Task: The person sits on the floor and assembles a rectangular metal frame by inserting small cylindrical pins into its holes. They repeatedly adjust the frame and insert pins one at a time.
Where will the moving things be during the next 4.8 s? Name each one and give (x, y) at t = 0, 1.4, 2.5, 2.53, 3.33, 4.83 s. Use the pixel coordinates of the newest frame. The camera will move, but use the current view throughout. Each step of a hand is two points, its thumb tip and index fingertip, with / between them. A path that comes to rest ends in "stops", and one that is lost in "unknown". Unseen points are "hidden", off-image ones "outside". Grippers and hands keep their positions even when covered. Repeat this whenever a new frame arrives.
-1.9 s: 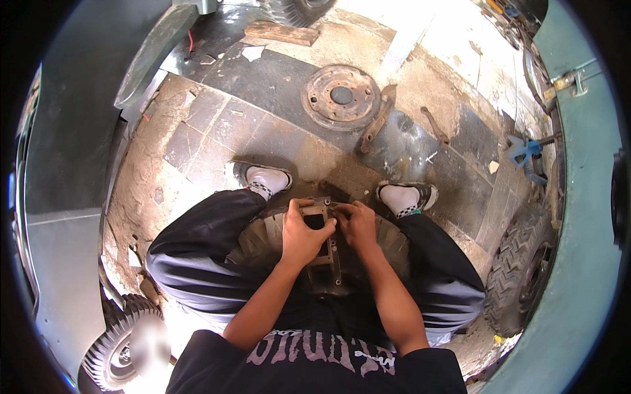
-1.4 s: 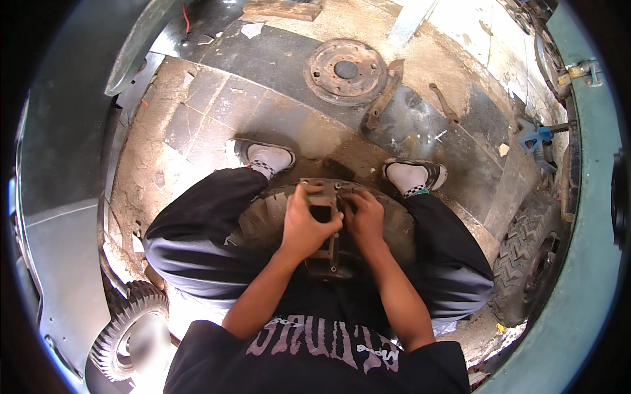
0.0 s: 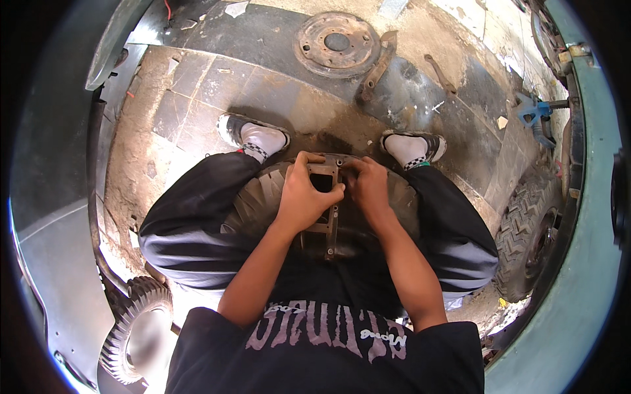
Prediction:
right hand: (346, 171)/(345, 168) (346, 179)/(343, 175) (345, 179)/(344, 172) (344, 180)/(344, 174) (350, 184)/(343, 176) (343, 185)/(344, 178)

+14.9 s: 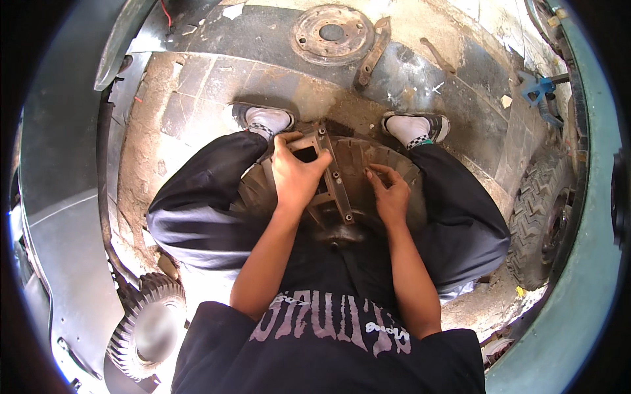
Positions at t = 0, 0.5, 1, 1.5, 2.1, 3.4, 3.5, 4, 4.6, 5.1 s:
left hand: (325, 151)/(299, 137) (326, 144)/(299, 131) (326, 148)/(300, 133) (328, 145)/(302, 131) (330, 147)/(303, 133) (330, 145)/(303, 131) (330, 145)/(303, 131) (329, 144)/(304, 131) (310, 145)/(285, 126) (309, 198)/(318, 149)
right hand: (366, 175)/(369, 169) (346, 193)/(344, 188) (349, 204)/(353, 200) (346, 187)/(352, 188) (347, 186)/(348, 182) (349, 197)/(345, 191) (354, 211)/(349, 205) (354, 205)/(351, 201) (383, 182)/(383, 174) (383, 179)/(383, 172)

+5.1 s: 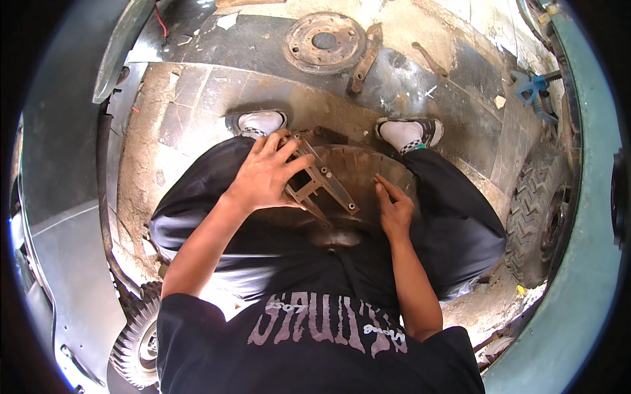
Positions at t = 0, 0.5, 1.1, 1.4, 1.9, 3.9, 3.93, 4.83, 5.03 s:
left hand: (304, 206)/(312, 157) (333, 194)/(307, 165) (337, 155)/(313, 165) (334, 156)/(318, 165) (331, 161)/(317, 170) (335, 166)/(323, 157) (336, 169)/(322, 164) (338, 161)/(322, 175) (339, 160)/(322, 176)

